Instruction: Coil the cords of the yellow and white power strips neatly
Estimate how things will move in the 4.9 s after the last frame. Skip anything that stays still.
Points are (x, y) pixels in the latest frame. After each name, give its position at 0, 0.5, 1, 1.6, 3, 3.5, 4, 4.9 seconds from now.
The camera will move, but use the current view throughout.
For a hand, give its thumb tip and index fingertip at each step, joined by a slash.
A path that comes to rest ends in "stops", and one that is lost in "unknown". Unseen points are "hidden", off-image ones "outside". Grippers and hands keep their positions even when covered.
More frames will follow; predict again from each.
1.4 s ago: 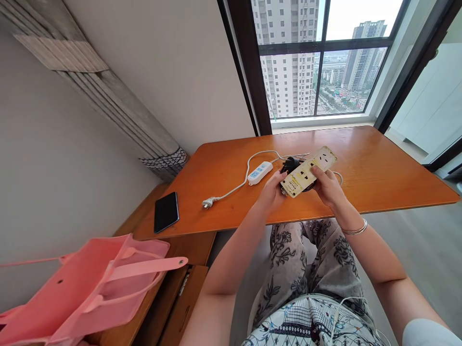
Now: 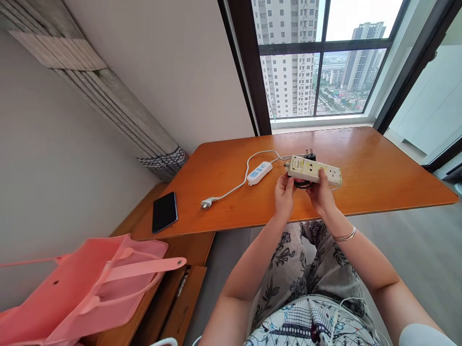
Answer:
yellow power strip with black cord: (315, 171) (310, 174) (313, 173) (318, 161) hidden (355, 145) stops
left hand: (293, 177)/(291, 175) (284, 172)/(286, 180) (291, 172)/(296, 174) (294, 165)/(297, 167) (296, 187)/(298, 186) (296, 187)/(297, 187) (292, 185)/(294, 183) (265, 168)/(257, 158)
right hand: (320, 167)/(312, 167) (314, 172)/(309, 175) (313, 171)/(312, 176) (318, 158)/(316, 161) unknown

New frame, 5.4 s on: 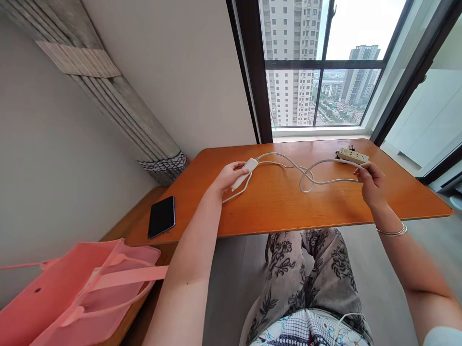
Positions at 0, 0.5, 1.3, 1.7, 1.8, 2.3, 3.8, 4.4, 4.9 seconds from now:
white power strip with grey cord: (245, 174) (251, 165) (272, 194) (281, 214) (282, 214) (289, 221) (292, 237) (289, 248) (291, 252)
left hand: (251, 171)/(248, 165) (251, 161)/(248, 155) (264, 167)/(267, 177) (284, 188)/(285, 188) (286, 191)/(284, 190) (288, 185)/(295, 185) (307, 201)/(315, 197) (290, 189)/(293, 193) (284, 184)/(286, 191)
right hand: (357, 171)/(355, 177) (338, 173)/(339, 172) (323, 174)/(317, 176) (327, 189)/(321, 177) (331, 183)/(326, 172) (312, 189)/(311, 169) (302, 196)/(300, 178) (313, 173)/(303, 168) (313, 181)/(301, 178)

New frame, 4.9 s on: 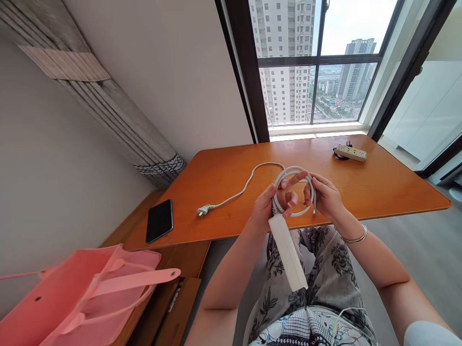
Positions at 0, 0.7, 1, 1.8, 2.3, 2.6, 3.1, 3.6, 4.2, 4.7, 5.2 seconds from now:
white power strip with grey cord: (287, 252) (281, 225) (269, 239) (281, 211) (278, 213) (283, 230) (289, 233) (284, 246) (281, 250) (281, 243) (282, 252)
left hand: (279, 183)/(282, 190) (248, 170)/(255, 182) (243, 169)/(252, 184) (258, 176)/(260, 181) (270, 182)/(270, 183) (275, 185)/(278, 188) (290, 192)/(293, 182) (280, 193)/(285, 198) (279, 184)/(283, 198) (287, 183)/(293, 198) (280, 180)/(279, 197)
right hand: (310, 178)/(298, 176) (308, 197)/(303, 187) (307, 197)/(297, 190) (299, 223)/(287, 205) (311, 218)/(299, 214) (303, 226)/(290, 221) (291, 192)/(280, 184) (294, 184)/(288, 162) (301, 175)/(297, 186) (301, 175)/(302, 189) (311, 173)/(303, 184)

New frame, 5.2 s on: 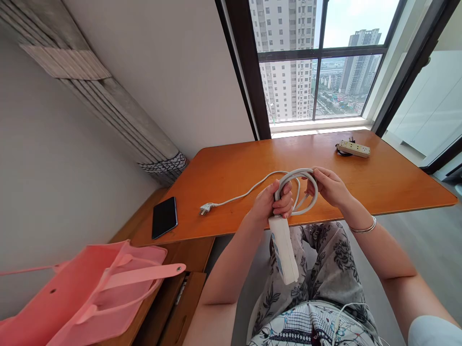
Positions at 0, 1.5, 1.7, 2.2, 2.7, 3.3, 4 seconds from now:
white power strip with grey cord: (284, 249) (285, 219) (282, 221) (282, 241) (265, 258) stops
left hand: (281, 177)/(280, 194) (277, 177)/(289, 171) (295, 185)/(302, 169) (302, 199)/(311, 198) (300, 217)/(308, 210) (266, 189)/(278, 196) (259, 168)/(272, 190)
right hand: (313, 170)/(305, 180) (296, 198)/(297, 201) (295, 198)/(299, 197) (295, 201)/(293, 184) (305, 202)/(294, 179) (315, 172)/(302, 187) (310, 173)/(301, 183)

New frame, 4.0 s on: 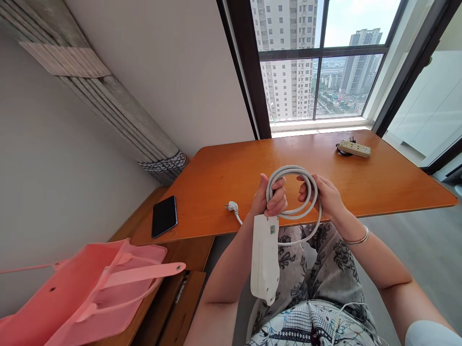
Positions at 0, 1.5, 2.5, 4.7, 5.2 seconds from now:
white power strip with grey cord: (265, 258) (284, 252) (289, 251) (271, 199) (283, 240)
left hand: (260, 167)/(273, 189) (274, 177)/(282, 193) (284, 176)/(280, 193) (281, 179)/(272, 174) (296, 195)/(309, 188)
right hand: (311, 172)/(302, 183) (311, 169)/(300, 182) (312, 169)/(300, 179) (300, 229)/(291, 217) (307, 185)/(297, 183)

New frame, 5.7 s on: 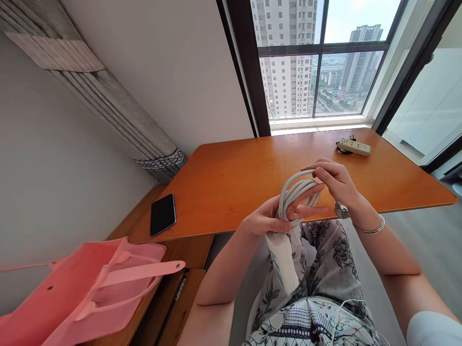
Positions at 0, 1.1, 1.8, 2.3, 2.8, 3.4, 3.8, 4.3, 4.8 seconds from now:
white power strip with grey cord: (282, 260) (283, 248) (281, 256) (286, 235) (286, 222) (307, 204) (306, 202) (312, 201) (320, 210)
left hand: (288, 229)/(290, 218) (285, 202)/(277, 198) (275, 197)/(273, 193) (284, 186)/(287, 182) (282, 207)/(287, 190) (302, 203)/(291, 185) (299, 196)/(297, 194) (313, 204)/(306, 193) (277, 173)/(297, 194)
right hand: (314, 169)/(302, 174) (312, 188)/(309, 185) (312, 190)/(303, 192) (316, 185)/(308, 183) (321, 182)/(316, 180) (324, 184)/(320, 183) (322, 184)/(311, 182) (318, 200)/(317, 185) (322, 203)/(316, 193)

